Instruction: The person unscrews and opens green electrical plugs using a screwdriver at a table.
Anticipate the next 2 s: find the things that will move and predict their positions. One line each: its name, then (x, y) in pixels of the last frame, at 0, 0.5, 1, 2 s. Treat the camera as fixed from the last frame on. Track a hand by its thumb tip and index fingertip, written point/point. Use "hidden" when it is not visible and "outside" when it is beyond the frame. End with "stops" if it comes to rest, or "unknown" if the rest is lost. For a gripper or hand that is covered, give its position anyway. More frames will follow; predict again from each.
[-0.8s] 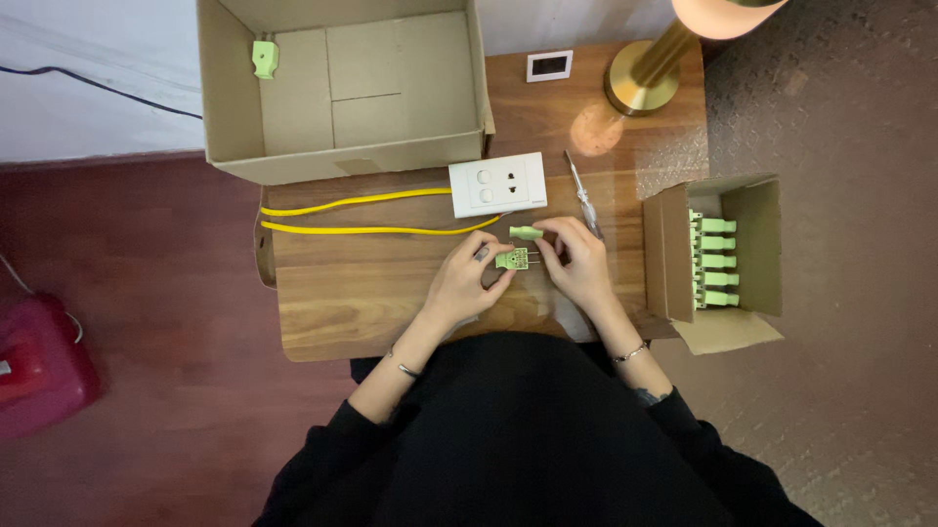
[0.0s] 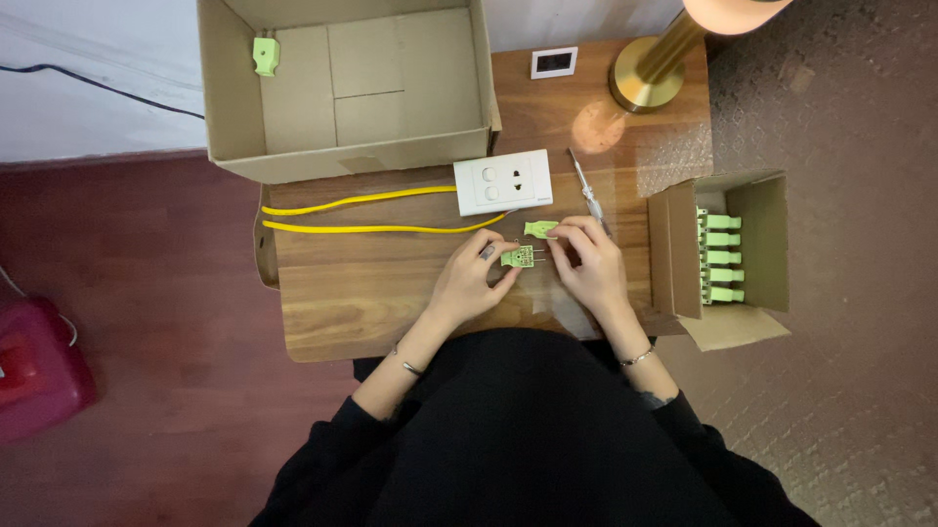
right hand: (552, 242)/(551, 238) (543, 249)/(540, 248) (543, 249)/(539, 250) (540, 263)/(539, 259)

